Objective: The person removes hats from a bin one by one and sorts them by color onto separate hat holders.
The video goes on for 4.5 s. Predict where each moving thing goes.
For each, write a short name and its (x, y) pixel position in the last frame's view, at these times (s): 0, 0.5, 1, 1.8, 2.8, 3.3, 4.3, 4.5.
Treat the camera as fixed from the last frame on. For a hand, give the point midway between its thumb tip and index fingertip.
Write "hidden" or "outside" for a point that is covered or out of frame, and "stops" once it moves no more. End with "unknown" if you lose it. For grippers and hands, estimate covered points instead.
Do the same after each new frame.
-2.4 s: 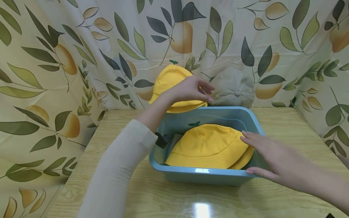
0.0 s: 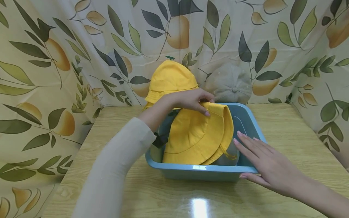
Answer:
yellow bucket hat: (197, 134) (204, 132) (205, 131) (208, 123) (208, 121) (211, 120) (189, 60) hidden
left hand: (213, 112) (214, 109) (207, 102) (197, 94) (188, 116) (172, 124) (134, 83) unknown
right hand: (243, 157) (244, 128) (231, 116) (232, 104) (242, 95) (253, 101) (250, 73) unknown

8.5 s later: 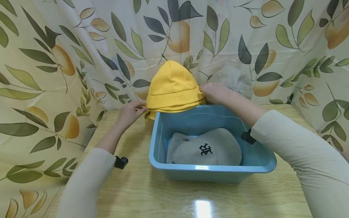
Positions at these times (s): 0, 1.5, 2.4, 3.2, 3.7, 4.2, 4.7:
gray baseball cap with black letter logo: (205, 149) (205, 149) (205, 149) (205, 149) (208, 150) (209, 151) (210, 143)
left hand: (153, 107) (179, 94) (217, 108) (211, 143) (205, 154) (206, 145) (205, 134)
right hand: (210, 95) (243, 119) (250, 157) (247, 160) (247, 161) (246, 160) (252, 154)

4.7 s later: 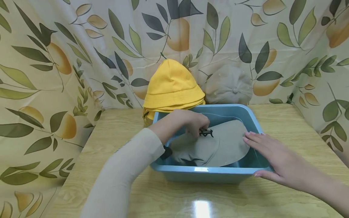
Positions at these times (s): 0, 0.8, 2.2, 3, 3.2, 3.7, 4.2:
gray baseball cap with black letter logo: (210, 144) (220, 136) (239, 78) (232, 27) (233, 35) (233, 64) hidden
left hand: (204, 134) (217, 118) (205, 84) (209, 51) (213, 58) (219, 82) unknown
right hand: (253, 155) (262, 119) (283, 68) (273, 41) (270, 48) (262, 77) unknown

